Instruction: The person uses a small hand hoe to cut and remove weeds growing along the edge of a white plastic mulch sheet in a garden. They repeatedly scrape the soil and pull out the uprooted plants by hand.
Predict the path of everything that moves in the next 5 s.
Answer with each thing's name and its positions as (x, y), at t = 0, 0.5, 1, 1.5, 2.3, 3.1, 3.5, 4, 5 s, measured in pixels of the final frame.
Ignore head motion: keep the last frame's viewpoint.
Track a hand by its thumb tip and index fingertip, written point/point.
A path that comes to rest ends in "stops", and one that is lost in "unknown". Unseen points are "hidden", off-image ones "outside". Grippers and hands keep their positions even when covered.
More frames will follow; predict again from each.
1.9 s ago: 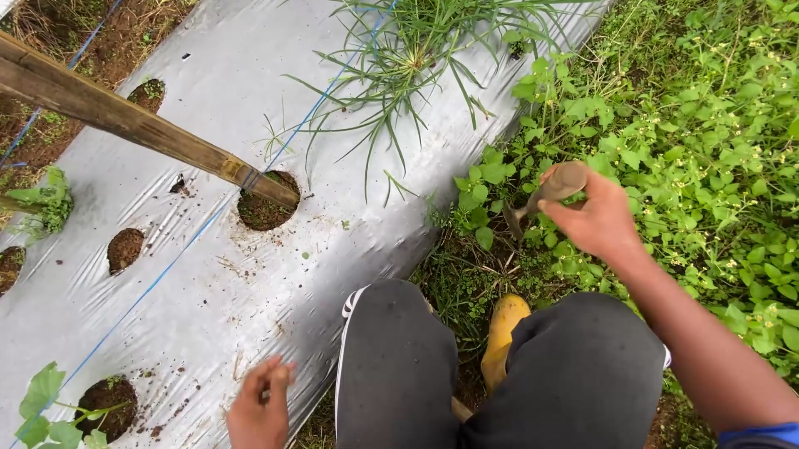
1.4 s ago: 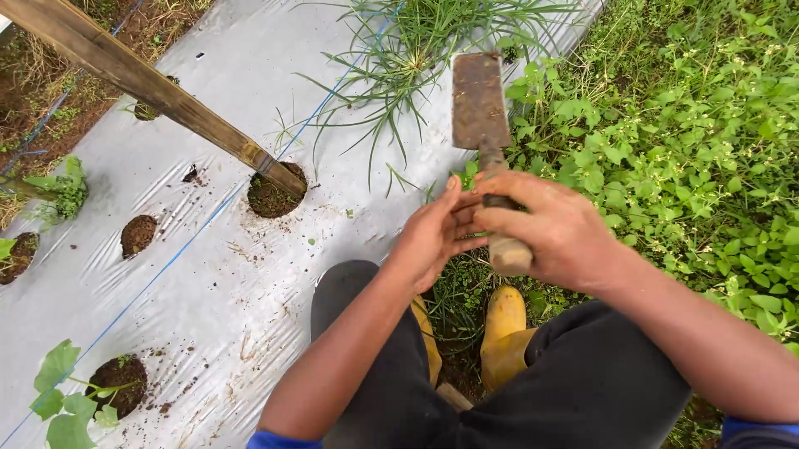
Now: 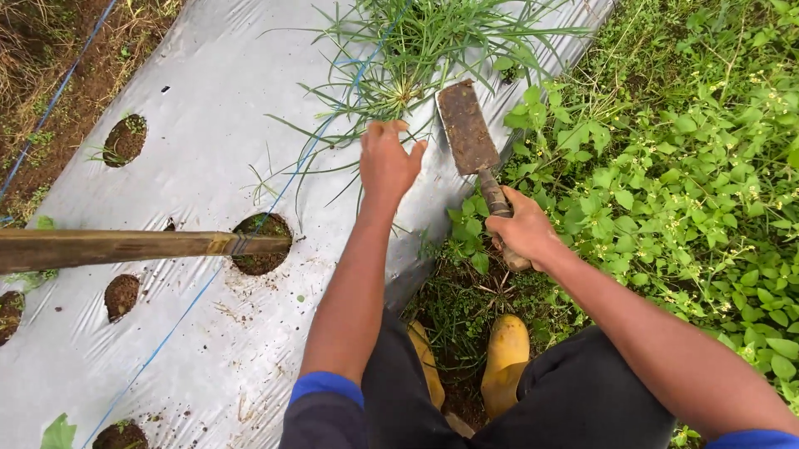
rusty cleaver-like hoe with wooden handle: (478, 160) (467, 154) (445, 149) (445, 139) (407, 82) (406, 73) stops
tuft of long-bladed grass weed: (397, 97) (397, 97) (379, 108) (386, 112) (378, 113) (385, 110) (386, 107) (385, 112) (380, 106)
left hand: (422, 147)/(406, 131) (385, 148)/(359, 123) (395, 150)/(362, 131) (386, 151)/(383, 141) (384, 141)/(384, 142) (391, 131)/(393, 140) (392, 128)/(397, 152) (392, 130)/(399, 145) (374, 129)/(369, 149)
right hand: (493, 231)/(504, 195) (486, 233)/(498, 195) (462, 223)/(473, 185) (457, 201)/(473, 182) (408, 131)/(421, 128) (400, 128)/(410, 130) (400, 133)/(412, 131) (397, 142)/(421, 119) (398, 128)/(412, 125)

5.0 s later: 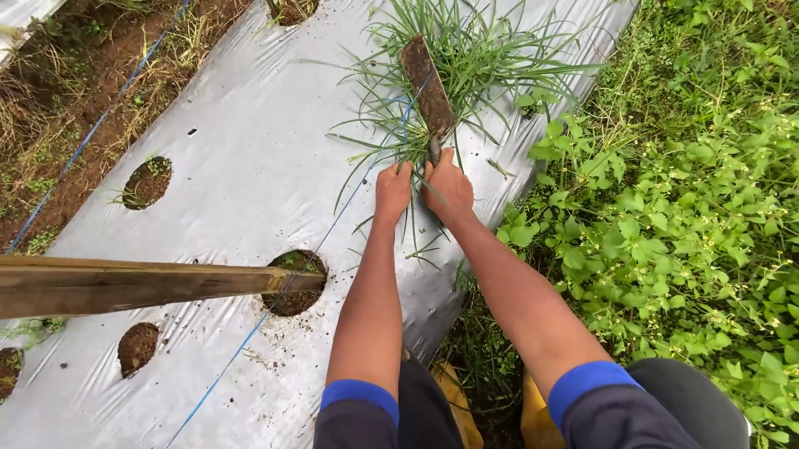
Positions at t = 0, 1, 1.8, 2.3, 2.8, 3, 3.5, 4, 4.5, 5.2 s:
rusty cleaver-like hoe with wooden handle: (432, 112) (474, 121) (468, 127) (447, 125) (439, 121) (462, 118) (519, 132) (535, 132) (565, 100) (487, 138)
tuft of long-bladed grass weed: (411, 143) (424, 128) (405, 144) (404, 147) (403, 145) (399, 135) (438, 120) (444, 119) (421, 110) (400, 114)
left hand: (407, 165)/(402, 184) (430, 160)/(429, 112) (395, 147)/(392, 147) (408, 155)/(398, 149) (398, 160)/(394, 154) (399, 150)/(389, 141) (452, 145)/(430, 118) (461, 146)/(442, 112) (434, 128)/(421, 119) (411, 119)/(395, 128)
right hand: (429, 163)/(440, 161) (458, 170)/(462, 168) (450, 175)/(459, 170) (435, 176)/(445, 169) (428, 168)/(438, 162) (443, 169)/(452, 163) (479, 181)/(482, 173) (487, 184)/(488, 174) (514, 163)/(509, 152) (471, 175)/(466, 177)

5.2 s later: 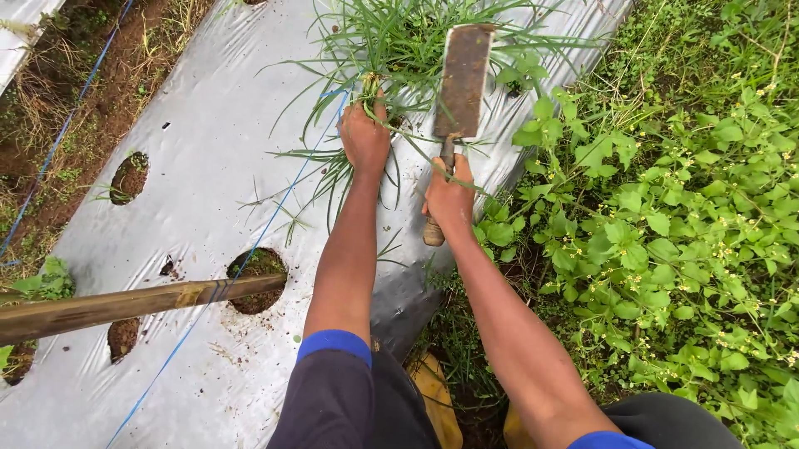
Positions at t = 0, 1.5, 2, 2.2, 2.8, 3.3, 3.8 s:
rusty cleaver-like hoe with wooden handle: (456, 118) (411, 103) (412, 105) (408, 98) (422, 111) (425, 107) (457, 118)
tuft of long-bladed grass weed: (370, 92) (379, 100) (377, 97) (366, 93) (351, 85) (339, 81) (336, 72)
left hand: (381, 97)/(368, 108) (390, 112)/(371, 103) (383, 109)/(376, 104) (374, 105)/(372, 115) (360, 88)/(373, 105) (353, 80)/(366, 111) (361, 74)/(318, 76)
right hand: (438, 161)/(435, 163) (395, 146)/(400, 149) (395, 149)/(399, 152) (395, 140)/(397, 144) (401, 155)/(404, 156) (400, 157)/(404, 165) (418, 165)/(415, 171)

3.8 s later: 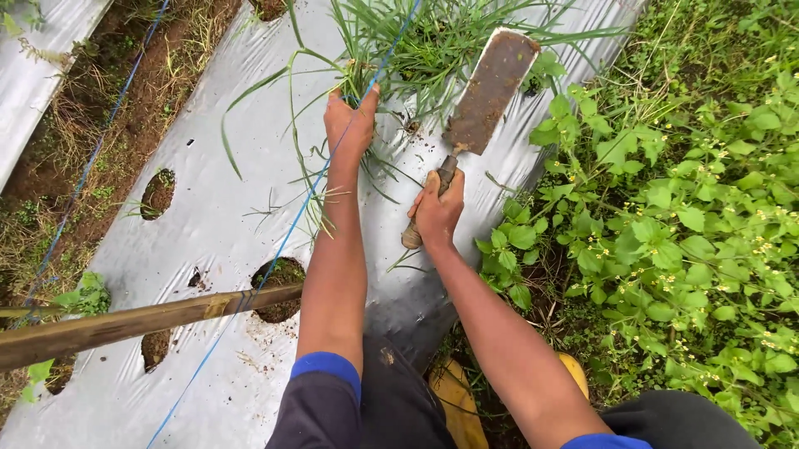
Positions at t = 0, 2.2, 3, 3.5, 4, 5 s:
rusty cleaver-like hoe with wooden handle: (474, 125) (553, 270) (492, 337) (498, 301) (497, 313) (509, 296)
right hand: (435, 174)/(433, 180) (517, 326)/(515, 318) (488, 351)/(475, 366) (500, 315)/(480, 332) (493, 326)/(498, 327) (510, 327)/(487, 339)

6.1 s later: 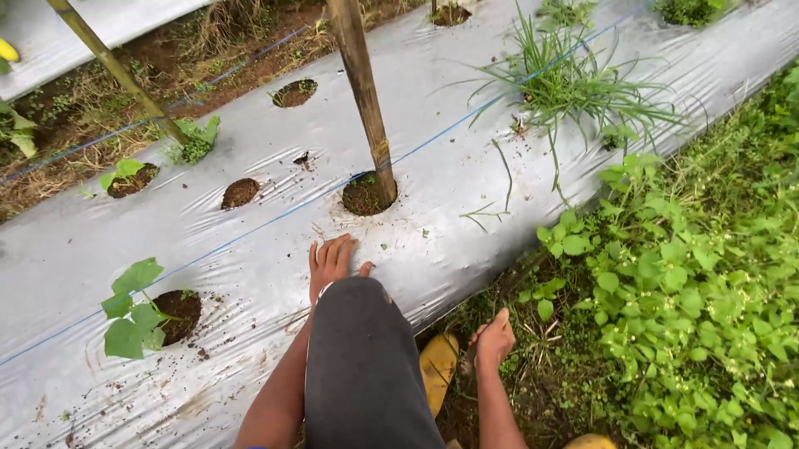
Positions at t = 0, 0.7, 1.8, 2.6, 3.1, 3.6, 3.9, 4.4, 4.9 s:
rusty cleaver-like hoe with wooden handle: (502, 306) (506, 289) (513, 291) (497, 295) (483, 307) (492, 305) (502, 298) (495, 304) (481, 317)
left hand: (369, 262)/(354, 240) (373, 258)/(355, 238) (361, 255)/(353, 243) (363, 257)/(357, 248) (363, 257)/(357, 250) (359, 257)/(356, 254) stops
right hand: (506, 311)/(484, 319) (506, 293)/(488, 299) (501, 315)/(482, 320) (490, 309)/(468, 312) (480, 321)/(459, 331) (489, 322)/(465, 326) (501, 309)/(481, 319) (494, 319)/(472, 328) (483, 340)/(462, 352)

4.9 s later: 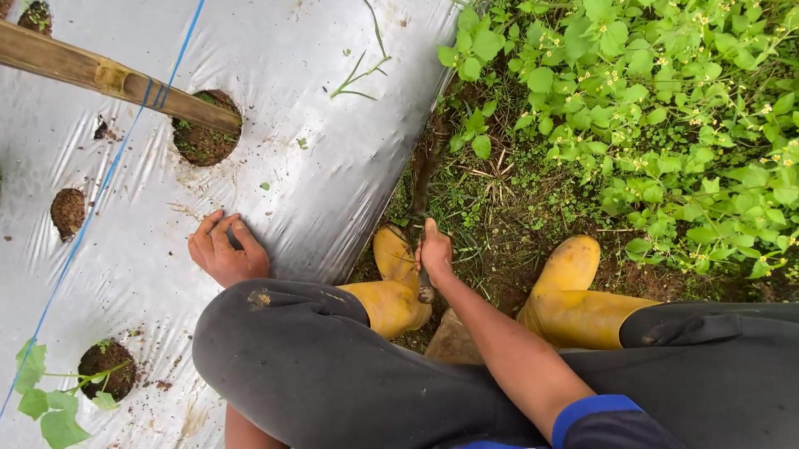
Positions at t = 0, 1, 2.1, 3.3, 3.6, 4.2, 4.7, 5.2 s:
rusty cleaver-like hoe with wooden handle: (421, 200) (437, 202) (423, 195) (436, 182) (438, 169) (476, 185) (457, 160) (486, 190)
right hand: (433, 222)/(418, 244) (446, 230)/(426, 257) (436, 230)/(422, 252) (442, 212)/(424, 233) (445, 181)/(428, 204) (475, 203)/(461, 222) (463, 189)/(454, 208) (489, 212)/(492, 226)

